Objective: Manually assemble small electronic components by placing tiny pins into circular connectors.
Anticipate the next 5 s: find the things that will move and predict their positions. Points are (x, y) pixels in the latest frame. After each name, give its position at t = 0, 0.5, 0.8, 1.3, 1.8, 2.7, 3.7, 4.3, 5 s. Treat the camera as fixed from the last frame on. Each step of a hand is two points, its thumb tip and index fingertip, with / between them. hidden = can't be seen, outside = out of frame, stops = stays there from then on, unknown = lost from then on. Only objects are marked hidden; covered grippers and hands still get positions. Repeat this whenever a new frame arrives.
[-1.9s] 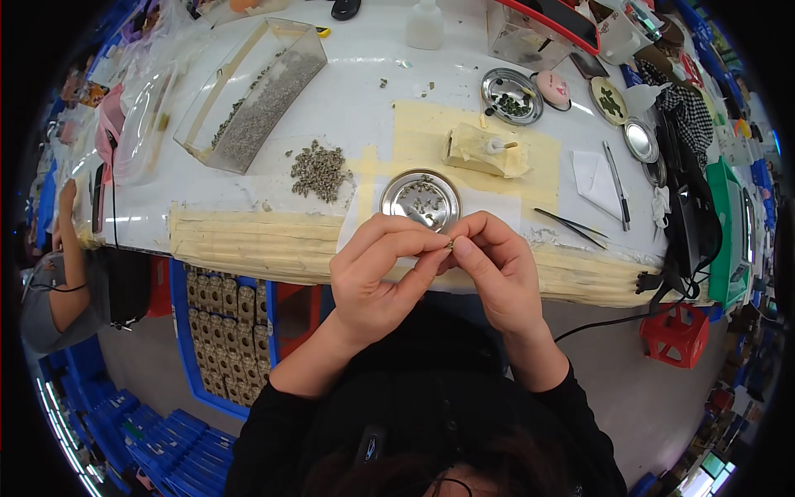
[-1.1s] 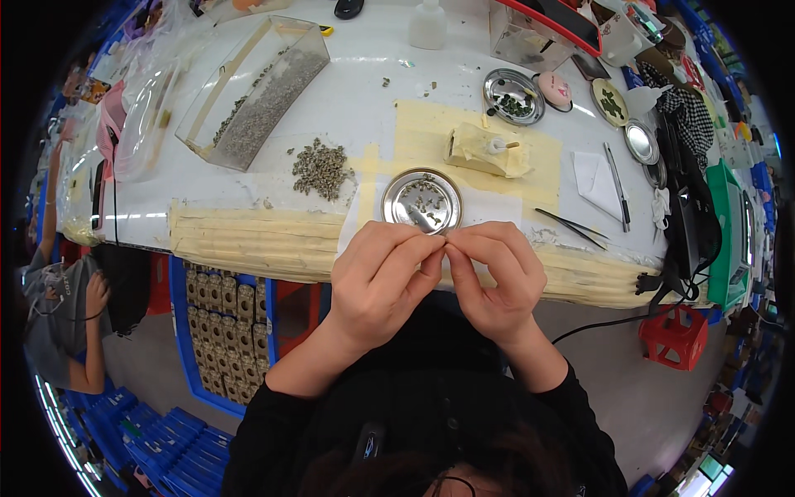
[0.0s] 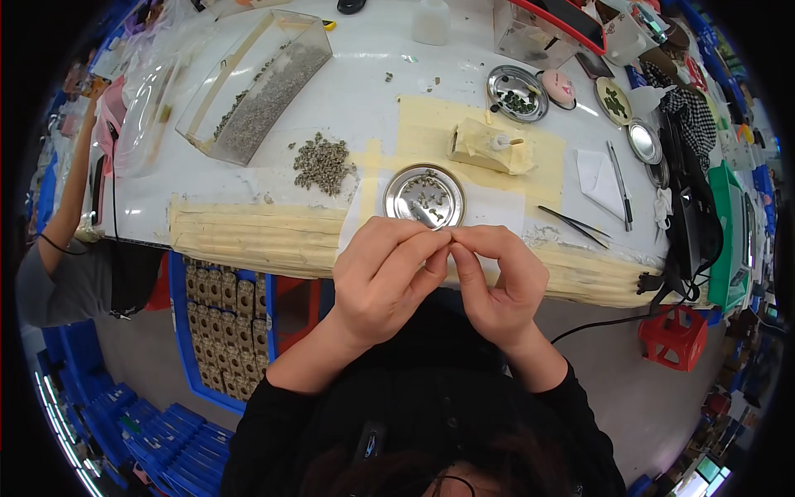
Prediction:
left hand: (439, 245)/(441, 233) (443, 251)/(446, 236) (443, 252)/(447, 237) (443, 247)/(445, 235) (440, 251)/(442, 240) (435, 272)/(439, 261) (436, 264)/(443, 250) (442, 264)/(445, 250) (442, 258)/(446, 247)
right hand: (455, 245)/(459, 237) (464, 239)/(450, 235) (463, 238)/(450, 233) (463, 246)/(451, 234) (460, 249)/(451, 242) (455, 269)/(449, 261) (459, 267)/(457, 249) (463, 255)/(450, 252) (463, 258)/(459, 249)

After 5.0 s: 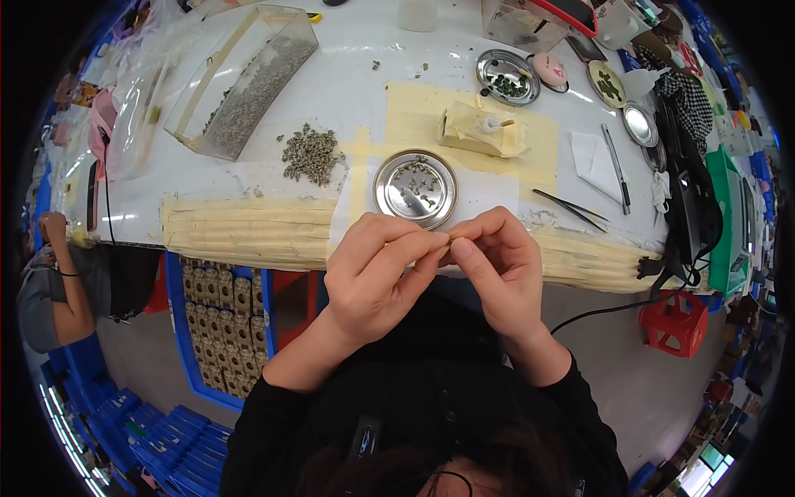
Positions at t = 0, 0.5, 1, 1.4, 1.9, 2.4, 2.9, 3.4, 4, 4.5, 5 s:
small round metal connector: (448, 244) (445, 244) (447, 238) (447, 239) (445, 242) (442, 233) (445, 235) (441, 229) hidden hidden (454, 237)
right hand: (457, 244)/(453, 235) (454, 241)/(440, 240) (458, 236)/(444, 233) (457, 238)/(443, 234) (456, 239)/(442, 236) (456, 239)/(443, 230) (451, 243)/(447, 230) (452, 236)/(442, 222) (447, 245)/(441, 228) (452, 249)/(451, 232) (463, 236)/(451, 230)

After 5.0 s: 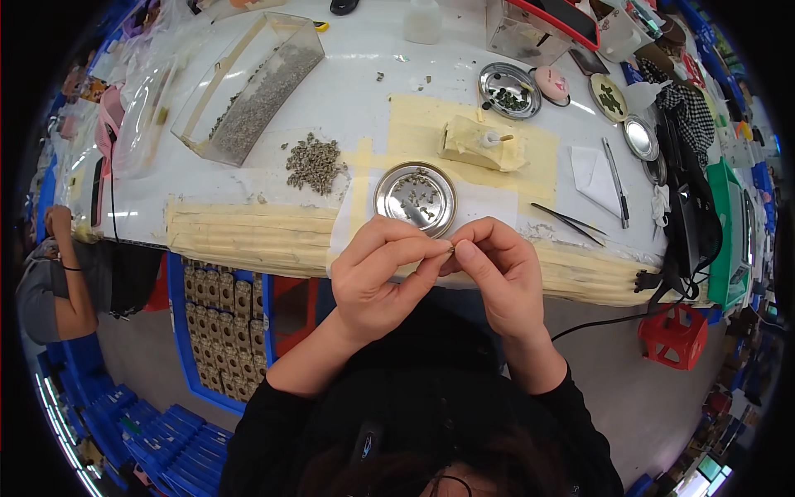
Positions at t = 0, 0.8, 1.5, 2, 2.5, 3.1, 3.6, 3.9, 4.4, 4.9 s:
small round metal connector: (452, 248) (451, 250) (410, 214) hidden hidden hidden hidden hidden hidden hidden
small round metal connector: hidden hidden hidden hidden hidden (427, 225) (443, 240) stops
left hand: (439, 252)/(442, 241) (438, 258)/(440, 242) (397, 222)/(401, 207) (405, 212)/(400, 197) (339, 169)/(338, 161) (412, 227)/(421, 216) (436, 251)/(439, 225) (427, 246)/(431, 227) (433, 250)/(438, 234) (429, 249)/(437, 235)
right hand: (460, 248)/(449, 242) (462, 248)/(446, 244) (472, 247)/(464, 240) (471, 246)/(463, 242) (469, 245)/(461, 241) (446, 238)/(437, 228) (450, 242)/(448, 239) (450, 245)/(451, 239) (454, 238)/(443, 237) (456, 236)/(445, 240)

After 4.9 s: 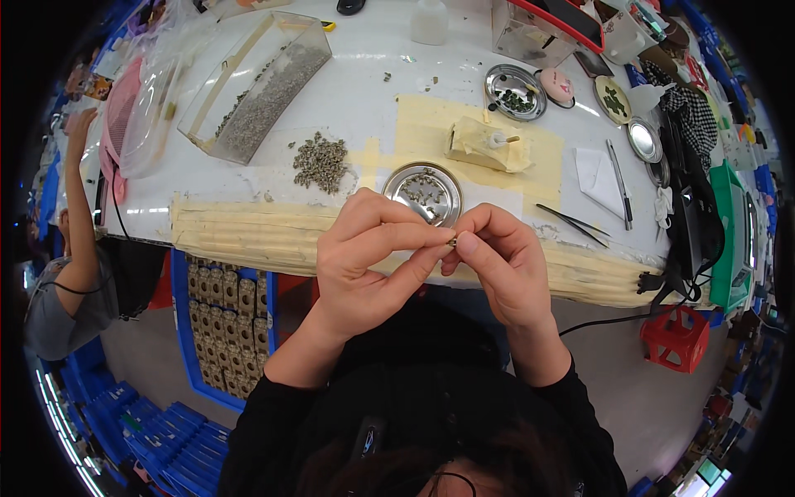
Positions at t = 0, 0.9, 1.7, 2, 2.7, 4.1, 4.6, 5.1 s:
small round metal connector: (453, 242) (457, 244) (435, 218) (435, 215) (453, 225) stops
needle applicator with tan handle: (512, 139) (512, 139) (512, 139) (510, 137) (500, 217) (494, 220) (493, 229) (497, 229)
left hand: (435, 248)/(444, 234) (440, 254)/(445, 235) (423, 227)/(422, 215) (421, 225)/(420, 213) (428, 234)/(434, 219) (440, 233)/(444, 221) stops
right hand: (462, 236)/(451, 240) (464, 238)/(457, 244) (541, 157)/(547, 144) (521, 142)/(526, 133) (534, 207)/(517, 198) (522, 216)/(515, 202) (510, 227)/(510, 217) (523, 226)/(521, 212)

